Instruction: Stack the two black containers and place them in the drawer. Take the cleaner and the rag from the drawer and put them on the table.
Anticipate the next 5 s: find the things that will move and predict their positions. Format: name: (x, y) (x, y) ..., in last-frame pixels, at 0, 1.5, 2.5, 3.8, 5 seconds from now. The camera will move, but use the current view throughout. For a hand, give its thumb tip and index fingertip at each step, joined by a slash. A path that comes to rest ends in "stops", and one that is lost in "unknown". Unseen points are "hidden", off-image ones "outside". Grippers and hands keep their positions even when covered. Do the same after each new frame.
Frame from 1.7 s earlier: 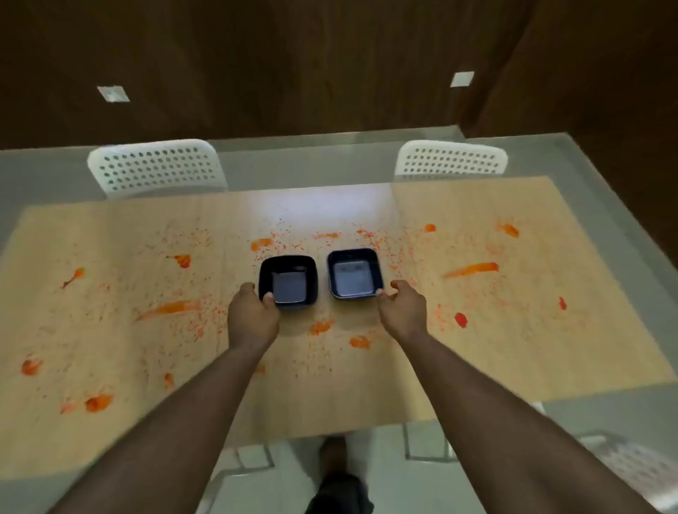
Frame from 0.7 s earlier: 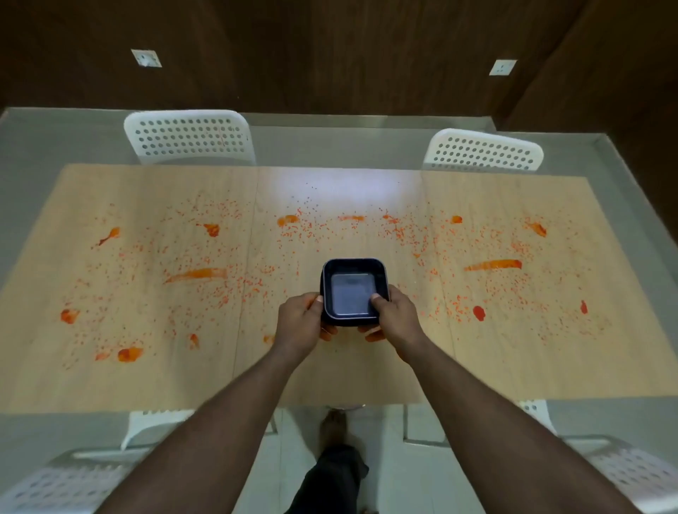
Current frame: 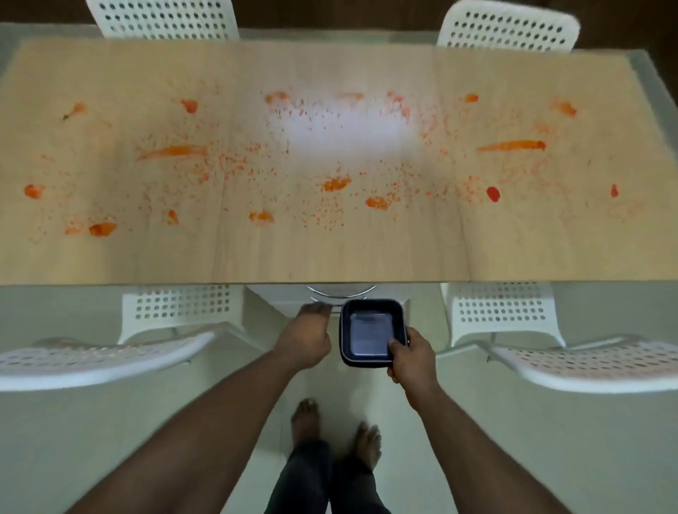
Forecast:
black square container: (371, 362) (340, 340) (335, 332) hidden hidden
black square container: (373, 332) (341, 336) (336, 329) hidden hidden
white drawer with metal handle: (337, 307) (340, 346) (340, 343) (339, 305) hidden
white drawer with metal handle: (341, 290) (341, 290) (341, 290) (332, 291) (348, 344)
left hand: (317, 334)/(325, 306) (316, 362)/(319, 375) (313, 371)/(295, 352) (328, 307)/(325, 311) (350, 375)/(338, 285)
right hand: (396, 344)/(390, 342) (371, 347)/(369, 353) (363, 340)/(364, 341) (357, 305)/(350, 292) (385, 325)/(383, 320)

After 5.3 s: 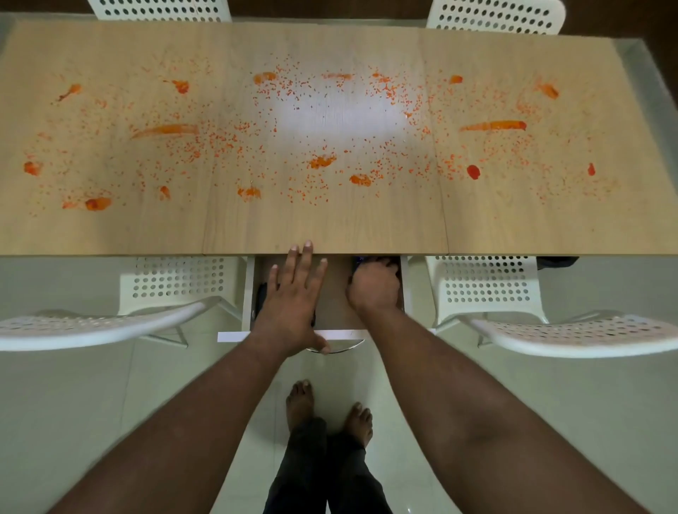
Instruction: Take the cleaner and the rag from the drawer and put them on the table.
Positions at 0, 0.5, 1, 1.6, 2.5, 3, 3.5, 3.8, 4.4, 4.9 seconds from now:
clear spray bottle with blue nozzle: (366, 261) (350, 293) (346, 299) (349, 284) (364, 181) (376, 174) stops
folded gray rag: (262, 298) (262, 298) (262, 298) (262, 298) (262, 298) (262, 298) (262, 298) (274, 333) (281, 291) (269, 227)
left hand: (330, 348)/(320, 256) (339, 342)/(317, 255) (331, 360)/(295, 254) (318, 360)/(267, 255) (326, 360)/(302, 249) (326, 361)/(302, 250) (310, 362)/(262, 264) (301, 361)/(241, 282) (297, 363)/(239, 276) (296, 357)/(240, 270)
right hand: (357, 281)/(373, 270) (335, 310)/(366, 284) (359, 315)/(366, 299) (363, 315)/(368, 290) (357, 224)/(370, 186) (368, 214)/(382, 175) (348, 288)/(363, 270) (294, 329)/(305, 309) (299, 288)/(306, 271) (280, 219)/(314, 208)

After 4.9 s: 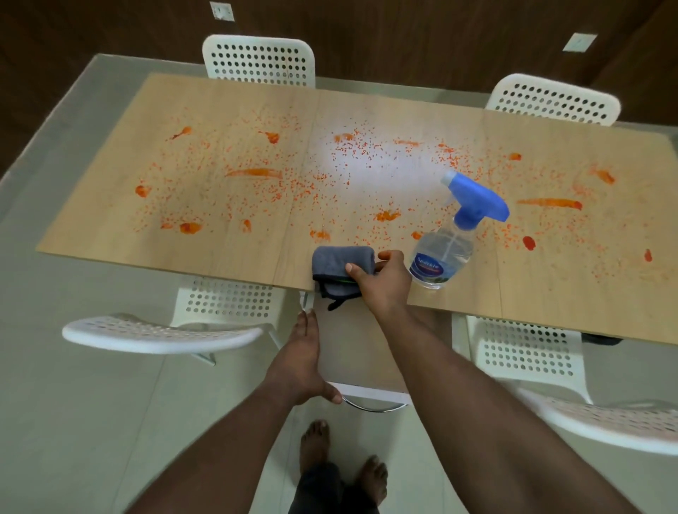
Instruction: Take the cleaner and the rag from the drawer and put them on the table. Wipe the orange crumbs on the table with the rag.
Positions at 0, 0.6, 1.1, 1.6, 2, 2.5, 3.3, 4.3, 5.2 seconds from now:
white drawer with metal handle: (366, 355) (377, 329) (374, 310) (355, 313) (355, 313) (355, 313) (355, 313) hidden hidden
folded gray rag: (341, 271) (346, 271) (346, 271) (346, 271) (339, 274) (249, 260) (103, 247) (138, 208) (146, 183)
left hand: (348, 397)/(305, 305) (346, 338)/(318, 341) (328, 313)/(329, 293) (307, 301)/(299, 281) (268, 290)/(274, 273) (190, 263)/(209, 244) (58, 227)/(79, 194) (80, 208)/(121, 155) (82, 205)/(124, 149)
right hand: (349, 264)/(379, 258) (407, 342)/(406, 352) (429, 318)/(426, 310) (370, 274)/(383, 275) (334, 270)/(357, 278) (234, 254)/(250, 255) (60, 228)/(114, 243) (103, 218)/(127, 200) (115, 189)/(136, 172)

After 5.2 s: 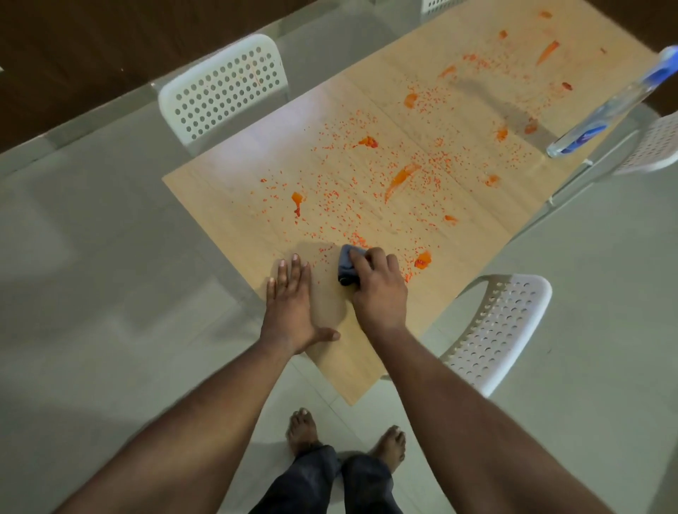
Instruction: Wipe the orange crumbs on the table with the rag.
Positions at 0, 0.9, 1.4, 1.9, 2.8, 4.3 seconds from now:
folded gray rag: (352, 265) (411, 291) (421, 225) (441, 264) (445, 204) (448, 168)
left hand: (342, 332)/(300, 258) (394, 296)/(358, 239) (403, 300)/(362, 238) (425, 269)/(386, 219) (445, 252)/(388, 202) (445, 252)/(396, 190)
right hand: (365, 287)/(359, 258) (415, 312)/(408, 286) (433, 235)/(422, 221) (449, 280)/(437, 261) (457, 212)/(443, 202) (460, 175)/(448, 163)

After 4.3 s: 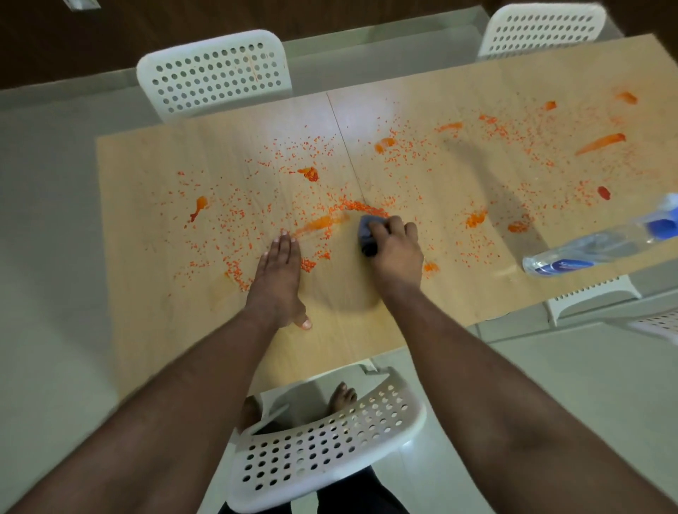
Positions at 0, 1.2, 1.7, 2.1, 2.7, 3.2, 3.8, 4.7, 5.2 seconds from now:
folded gray rag: (370, 234) (287, 300) (278, 240) (248, 262) (206, 309) (214, 259) (213, 236) (192, 244) (173, 224)
left hand: (313, 325)/(287, 235) (281, 318)/(242, 234) (258, 329)/(221, 239) (235, 330)/(206, 238) (189, 339)/(167, 240) (185, 340)/(150, 250) (151, 330)/(140, 233) (120, 308)/(132, 212) (102, 268)/(126, 171)
right hand: (379, 247)/(375, 229) (287, 323)/(282, 301) (287, 255)/(283, 230) (250, 280)/(252, 260) (200, 329)/(208, 305) (222, 278)/(219, 245) (217, 254)/(219, 228) (191, 268)/(204, 240) (168, 244)/(177, 224)

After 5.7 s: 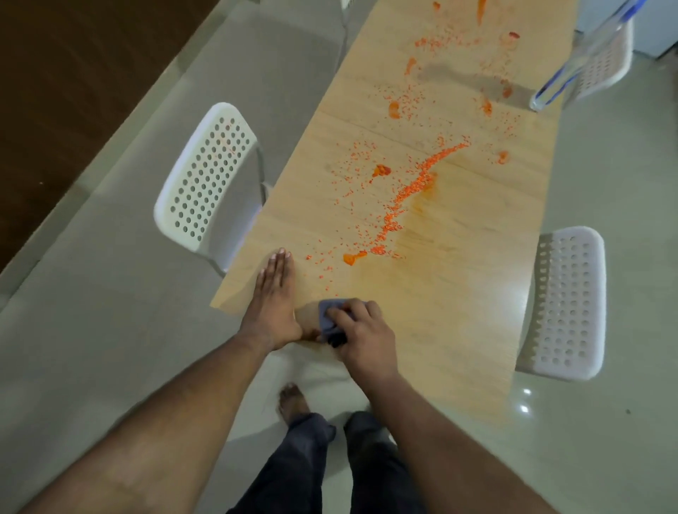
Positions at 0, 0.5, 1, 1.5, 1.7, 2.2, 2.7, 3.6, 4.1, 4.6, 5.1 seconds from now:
folded gray rag: (335, 319) (344, 268) (326, 250) (271, 280) (297, 230) (270, 240) (333, 173) (338, 229) (396, 215) (415, 251) (416, 220)
left hand: (323, 333)/(282, 251) (304, 328)/(264, 243) (286, 313)/(264, 224) (260, 296)/(259, 209) (259, 300)/(261, 203) (272, 256)/(271, 178) (281, 244)/(286, 157) (322, 243)/(332, 172) (356, 245)/(341, 174) (386, 239)/(354, 168) (393, 235)/(357, 159)
right hand: (340, 342)/(334, 319) (357, 290)/(347, 260) (335, 268)/(332, 245) (272, 304)/(273, 277) (301, 248)/(300, 227) (268, 267)/(271, 240) (337, 193)/(343, 171) (328, 251)/(341, 227) (400, 233)/(400, 214) (421, 271)/(419, 250) (428, 238)/(419, 216)

